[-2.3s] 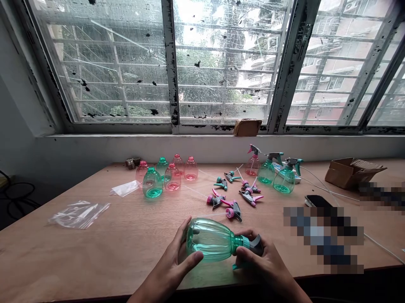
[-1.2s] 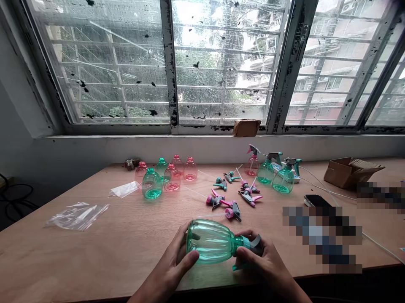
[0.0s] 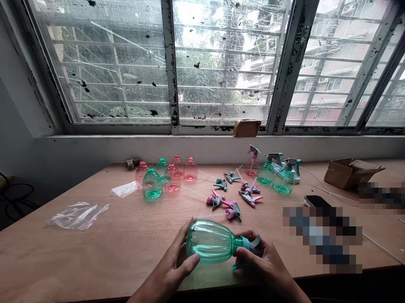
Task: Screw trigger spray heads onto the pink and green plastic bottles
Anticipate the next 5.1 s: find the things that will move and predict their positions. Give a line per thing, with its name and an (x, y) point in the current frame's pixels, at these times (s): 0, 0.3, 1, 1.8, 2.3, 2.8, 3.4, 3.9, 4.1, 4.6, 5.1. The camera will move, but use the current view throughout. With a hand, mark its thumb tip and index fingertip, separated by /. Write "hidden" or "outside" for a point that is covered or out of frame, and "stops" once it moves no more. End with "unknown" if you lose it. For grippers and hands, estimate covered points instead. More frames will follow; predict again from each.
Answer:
left hand: (197, 250)/(194, 218) (197, 249)/(193, 218) (199, 253)/(193, 216) (198, 245)/(197, 217) (195, 242)/(198, 219) (195, 245)/(196, 219) (194, 247)/(194, 216) (197, 254)/(192, 217) (193, 246)/(190, 216) stops
right hand: (236, 248)/(236, 239) (236, 248)/(236, 240) (237, 247)/(237, 239) (238, 245)/(241, 238) (237, 246)/(244, 240) (237, 246)/(244, 240) (237, 246)/(244, 240) (236, 246)/(244, 240) (235, 249)/(243, 242) stops

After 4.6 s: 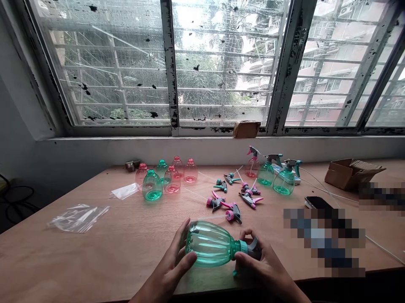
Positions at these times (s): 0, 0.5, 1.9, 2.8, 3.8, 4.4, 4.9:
left hand: (194, 250)/(192, 219) (194, 247)/(192, 218) (193, 252)/(192, 221) (194, 254)/(193, 220) (195, 255)/(192, 220) (197, 255)/(196, 220) (198, 262)/(196, 222)

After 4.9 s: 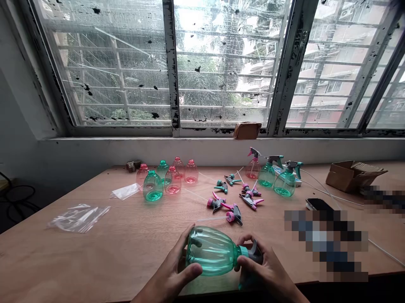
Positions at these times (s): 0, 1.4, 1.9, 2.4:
green plastic bottle: (212, 250) (211, 254) (247, 228) (273, 193)
teal and grey spray head: (252, 255) (263, 241) (302, 261) (277, 174)
left hand: (199, 264)/(196, 224) (209, 288)/(203, 230) outside/(215, 249) unknown
right hand: (237, 255)/(241, 249) (251, 297)/(239, 234) (259, 243)/(267, 222) (275, 183)/(283, 183)

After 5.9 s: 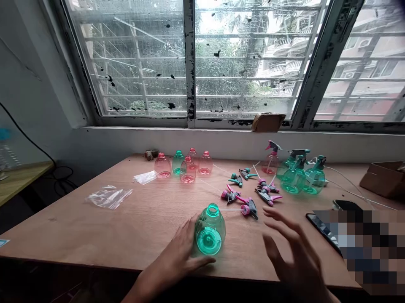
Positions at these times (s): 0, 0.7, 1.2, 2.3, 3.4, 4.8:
green plastic bottle: (210, 231) (210, 236) (201, 222) (202, 219) (220, 238) (221, 230)
teal and grey spray head: (236, 180) (236, 178) hidden (288, 221) (271, 239) (267, 239)
left hand: (214, 263)/(208, 213) (208, 268)/(205, 216) (206, 243)/(198, 205) (198, 232)/(191, 207) (210, 259)/(208, 215) (215, 249)/(203, 207)

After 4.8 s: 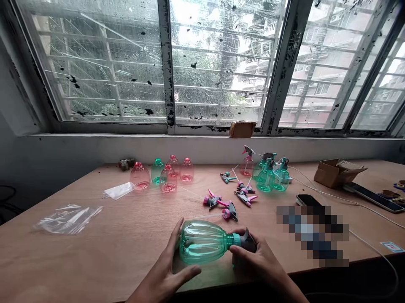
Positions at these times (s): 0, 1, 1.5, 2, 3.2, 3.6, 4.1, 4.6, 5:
left hand: (197, 262)/(184, 218) (197, 263)/(187, 221) (197, 262)/(187, 220) (198, 268)/(186, 221) (199, 266)/(187, 219) (197, 264)/(187, 220) (196, 260)/(187, 219) (196, 270)/(185, 220) (196, 268)/(186, 220)

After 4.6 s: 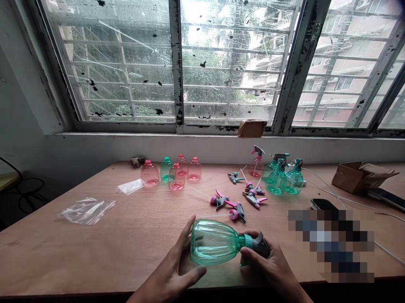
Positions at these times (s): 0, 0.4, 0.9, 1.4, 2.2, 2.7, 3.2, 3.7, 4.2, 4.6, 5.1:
left hand: (202, 267)/(192, 218) (203, 265)/(193, 217) (204, 267)/(192, 216) (204, 268)/(194, 217) (203, 261)/(192, 216) (203, 259)/(195, 217) (201, 254)/(196, 218) (201, 254)/(197, 219) (202, 253)/(197, 218) (204, 261)/(197, 219) (204, 258)/(198, 221)

